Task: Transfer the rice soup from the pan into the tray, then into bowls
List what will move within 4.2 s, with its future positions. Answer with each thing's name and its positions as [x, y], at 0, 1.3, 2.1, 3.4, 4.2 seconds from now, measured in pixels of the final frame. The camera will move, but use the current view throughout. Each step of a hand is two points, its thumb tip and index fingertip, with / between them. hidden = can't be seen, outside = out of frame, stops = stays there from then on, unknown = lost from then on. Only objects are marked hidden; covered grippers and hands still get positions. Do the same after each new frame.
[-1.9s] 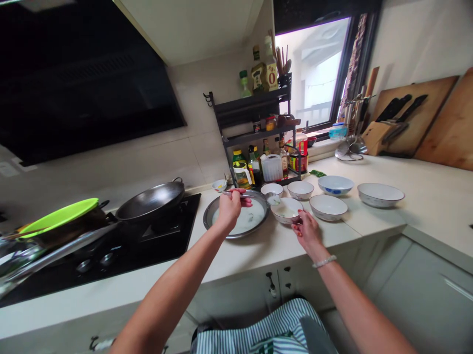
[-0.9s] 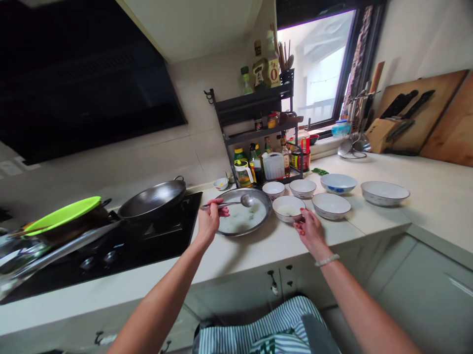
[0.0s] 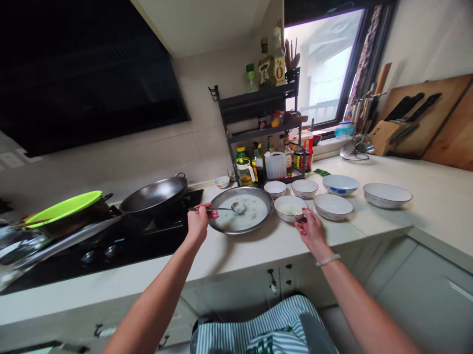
metal ladle: [222, 208] [222, 209] [218, 209] [245, 196] [280, 213]
left hand: [205, 207]/[211, 205] [203, 206]/[208, 205] [199, 208]/[204, 205] [226, 191]/[232, 191] [275, 230]/[284, 227]

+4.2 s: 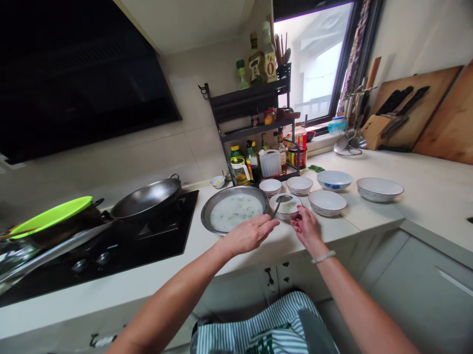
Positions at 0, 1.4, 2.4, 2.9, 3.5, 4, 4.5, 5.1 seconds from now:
metal ladle: [275, 211] [221, 214] [219, 213] [214, 209] [205, 210] [215, 210] [219, 209] [228, 205]
left hand: [270, 230]/[279, 226] [205, 204]/[210, 206] [215, 222]/[224, 228] [213, 212]/[219, 212] [189, 206]/[195, 206] [192, 207]/[199, 206] [198, 205]/[205, 204] [207, 201]/[213, 200]

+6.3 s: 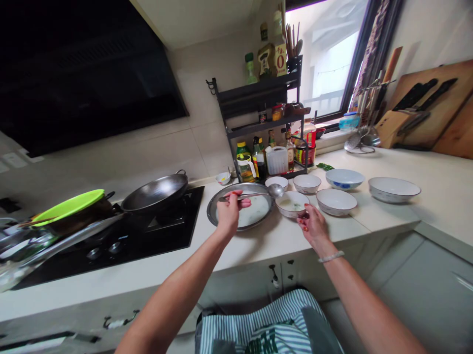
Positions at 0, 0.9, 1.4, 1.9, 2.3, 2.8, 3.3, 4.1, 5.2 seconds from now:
metal ladle: [256, 195] [226, 204] [230, 204] [236, 202] [243, 199] [255, 195] [270, 198] [226, 202] [218, 208]
left hand: [236, 191]/[241, 192] [214, 199]/[219, 200] [212, 201]/[218, 200] [217, 198]/[221, 197] [226, 193]/[229, 193] [237, 186]/[239, 188] [266, 197]/[270, 198] [213, 195]/[217, 197] [200, 205]/[205, 202]

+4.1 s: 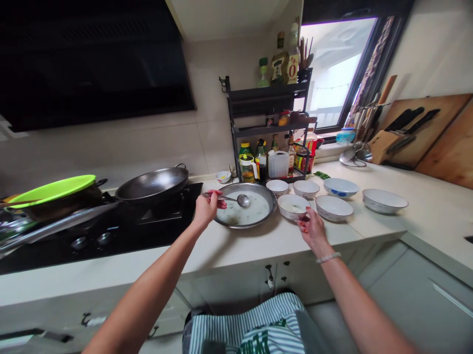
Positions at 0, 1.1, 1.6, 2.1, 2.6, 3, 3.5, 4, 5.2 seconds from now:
metal ladle: [230, 199] [221, 204] [219, 203] [222, 204] [227, 202] [234, 199] [259, 188] [280, 202] [230, 204]
left hand: [218, 191]/[222, 194] [203, 199]/[208, 197] [201, 197]/[207, 197] [205, 200]/[209, 197] [211, 196]/[214, 193] [216, 193]/[221, 191] [243, 180]/[250, 180] [279, 206]/[282, 207] [213, 198]/[218, 197]

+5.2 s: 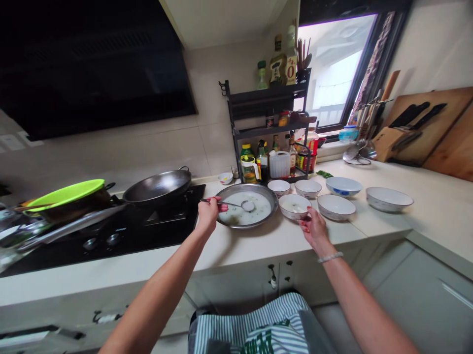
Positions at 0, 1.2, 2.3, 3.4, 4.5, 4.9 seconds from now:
metal ladle: [232, 205] [233, 202] [269, 196] [231, 206] [232, 204] [246, 193]
left hand: [215, 199]/[220, 198] [217, 197]/[221, 195] [256, 185]/[261, 189] [221, 201]/[225, 203] [215, 199]/[219, 198] [230, 188]/[234, 188]

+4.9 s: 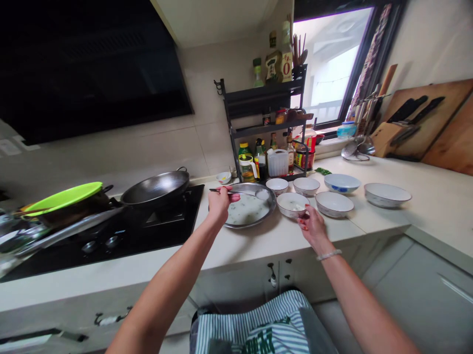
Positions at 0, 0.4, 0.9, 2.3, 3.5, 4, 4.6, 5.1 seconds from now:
metal ladle: [244, 193] [267, 192] [262, 193] [229, 204] [274, 195] [245, 192] [228, 203] [229, 204]
left hand: [227, 188]/[231, 187] [257, 182]/[261, 187] [248, 191]/[253, 192] [210, 201]/[215, 199] [269, 190]/[272, 193] [227, 188]/[233, 190] [219, 198]/[224, 200] [211, 201]/[216, 198]

